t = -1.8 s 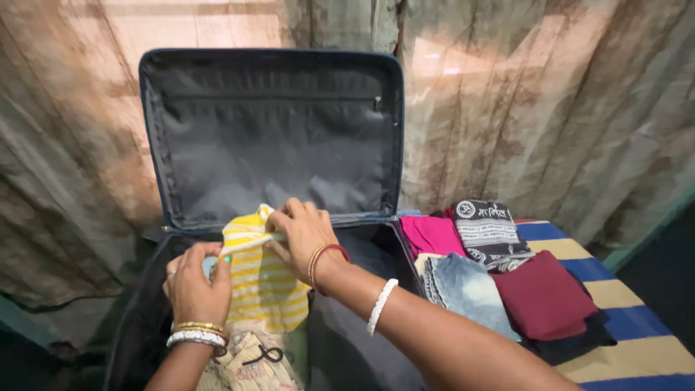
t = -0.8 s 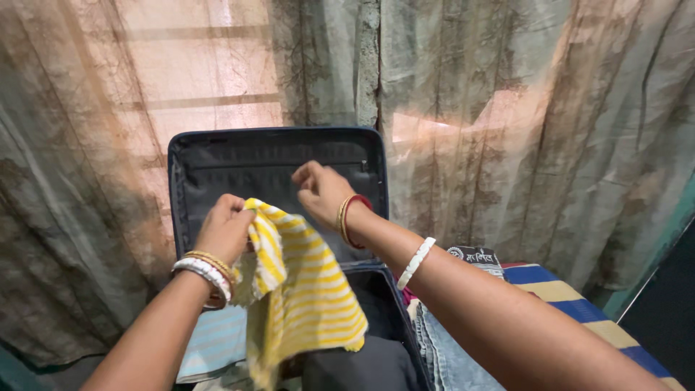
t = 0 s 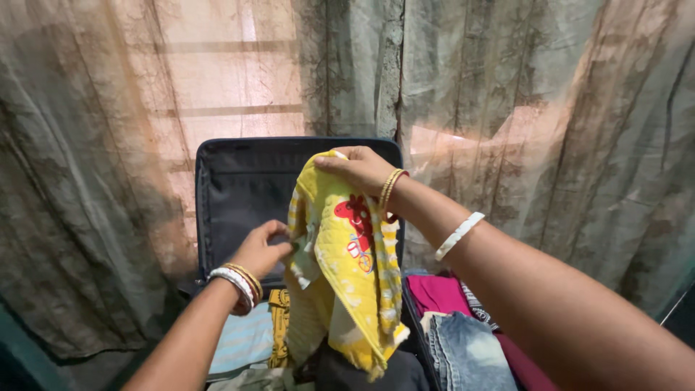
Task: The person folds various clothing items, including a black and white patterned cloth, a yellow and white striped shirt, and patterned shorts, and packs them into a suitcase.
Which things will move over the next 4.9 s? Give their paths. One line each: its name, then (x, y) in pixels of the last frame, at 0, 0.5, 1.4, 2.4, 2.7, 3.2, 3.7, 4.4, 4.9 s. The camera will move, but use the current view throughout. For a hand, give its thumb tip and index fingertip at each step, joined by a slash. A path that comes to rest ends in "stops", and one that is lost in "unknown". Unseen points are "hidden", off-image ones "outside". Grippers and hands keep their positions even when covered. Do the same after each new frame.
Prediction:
yellow and white striped hooded shirt: (341, 265) (344, 258) (296, 264) (334, 274) (343, 241) (336, 220) (351, 232) (331, 232) (318, 235)
left hand: (293, 246)/(289, 228) (323, 186)/(326, 176) (306, 194)/(297, 184) (316, 150)/(313, 139) (300, 138)/(300, 108) (293, 108)/(293, 109) (329, 103)/(320, 104) (312, 138)/(316, 121) (295, 165)/(302, 160)
right hand: (319, 161)/(315, 171) (352, 181)/(351, 169) (317, 205)/(314, 186) (311, 175)/(317, 164) (325, 121)/(329, 120) (353, 101)/(353, 97) (347, 109)/(342, 107) (341, 169)/(343, 160) (316, 201)/(315, 200)

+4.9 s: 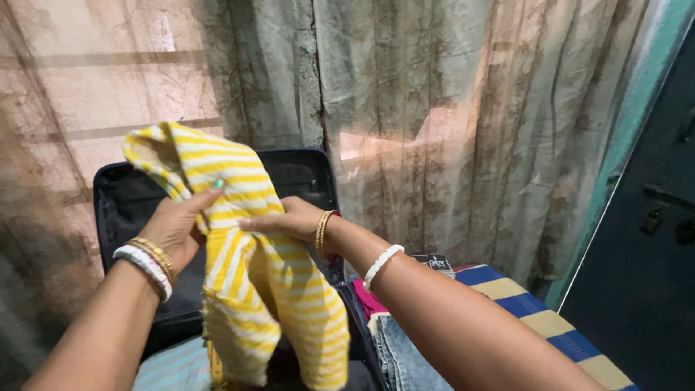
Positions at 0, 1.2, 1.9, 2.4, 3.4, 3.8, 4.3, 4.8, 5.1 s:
yellow and white striped hooded shirt: (252, 258) (283, 304) (218, 303) (221, 294) (227, 317) (238, 291) (244, 290) (242, 299) (256, 287)
left hand: (219, 189)/(228, 183) (244, 232)/(258, 231) (207, 218)/(224, 221) (156, 234)/(175, 230) (219, 236)/(219, 230) (219, 234)/(171, 230) (213, 245)/(215, 235) (191, 235)/(222, 240) (209, 249)/(244, 268)
right hand: (246, 224)/(246, 222) (280, 208)/(265, 228) (223, 269)/(227, 252) (266, 251)/(265, 240) (229, 245)/(229, 247) (235, 233)/(235, 233) (237, 221)/(241, 221) (245, 265)/(242, 267) (261, 259)/(263, 251)

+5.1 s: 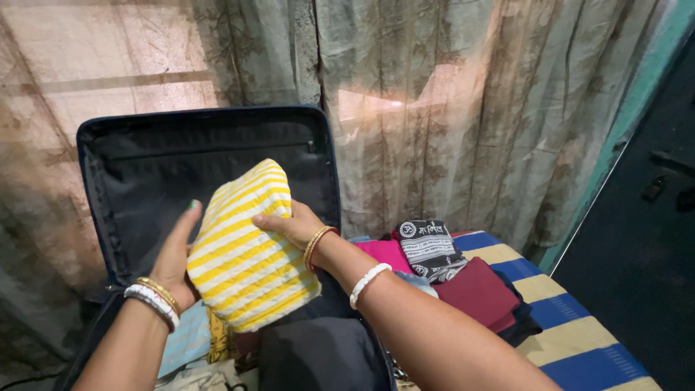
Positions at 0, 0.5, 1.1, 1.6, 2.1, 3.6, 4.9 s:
yellow and white striped hooded shirt: (250, 248) (298, 235) (403, 239) (419, 298) (423, 300) (423, 308) (423, 308)
left hand: (198, 208)/(236, 229) (284, 216)/(283, 204) (399, 239)/(395, 224) (413, 293)/(390, 272) (426, 351)/(404, 283) (423, 355)/(402, 291) (367, 294)/(370, 272)
right hand: (254, 219)/(256, 211) (315, 214)/(302, 203) (419, 239)/(412, 218) (436, 292)/(440, 267) (415, 284)/(419, 261) (398, 282)/(399, 261) (379, 289)/(380, 269)

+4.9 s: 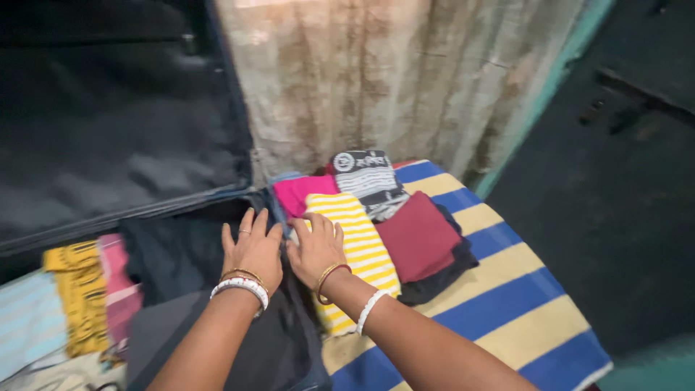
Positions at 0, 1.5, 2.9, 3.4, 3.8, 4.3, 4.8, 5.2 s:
left hand: (273, 254)/(278, 225) outside outside outside outside outside outside unknown
right hand: (289, 247)/(292, 221) outside outside outside outside outside outside (134, 124)/(140, 81)

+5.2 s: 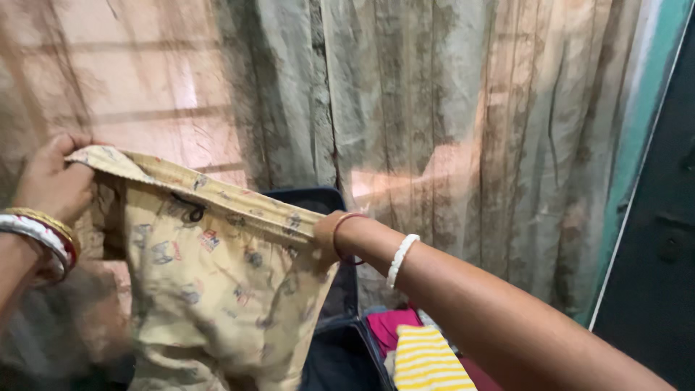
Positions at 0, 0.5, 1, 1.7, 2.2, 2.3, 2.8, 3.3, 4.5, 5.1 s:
beige patterned shorts: (217, 282) (214, 302) (254, 355) (245, 369) (271, 356) (275, 343) (216, 278) (200, 208) (269, 286) (224, 250)
left hand: (91, 163)/(106, 147) (107, 232)/(116, 214) (137, 344)/(138, 331) (150, 317)/(169, 320) (256, 266)/(247, 268) (262, 271)/(244, 260) (168, 201)/(166, 184) (71, 84)/(46, 60) (223, 182)/(198, 186) (156, 153)/(199, 156)
right hand: (319, 273)/(320, 252) (347, 180)/(346, 178) (367, 238)/(368, 227) (344, 251)/(345, 254) (271, 252)/(269, 260) (267, 241)/(261, 247) (274, 235)/(280, 221) (250, 69)/(263, 43) (244, 162)/(252, 168) (238, 193)/(232, 195)

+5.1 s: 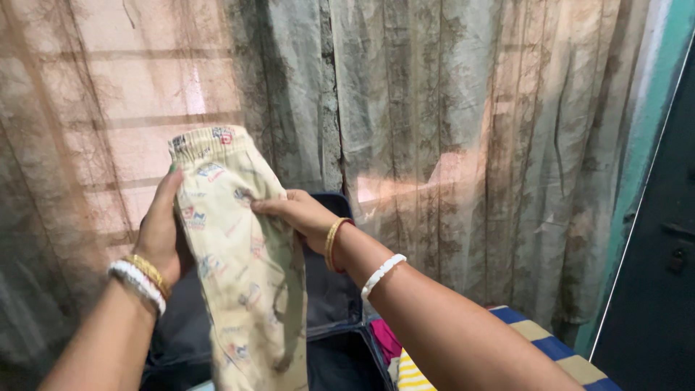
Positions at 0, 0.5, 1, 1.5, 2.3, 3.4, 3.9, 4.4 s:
beige patterned shorts: (243, 263) (255, 336) (260, 341) (268, 331) (272, 320) (261, 295) (260, 302) (281, 331)
left hand: (185, 172)/(223, 174) (228, 266)/(245, 261) (231, 301)/(244, 293) (238, 280)/(239, 282) (233, 268)/(214, 241) (228, 224)/(219, 215) (209, 275)/(195, 245) (276, 288)/(271, 276)
right hand: (257, 209)/(251, 210) (279, 240)/(265, 257) (282, 263)/(275, 270) (287, 252)/(289, 257) (293, 245)/(299, 216) (291, 300)/(290, 289) (278, 273)/(272, 261) (311, 314)/(313, 297)

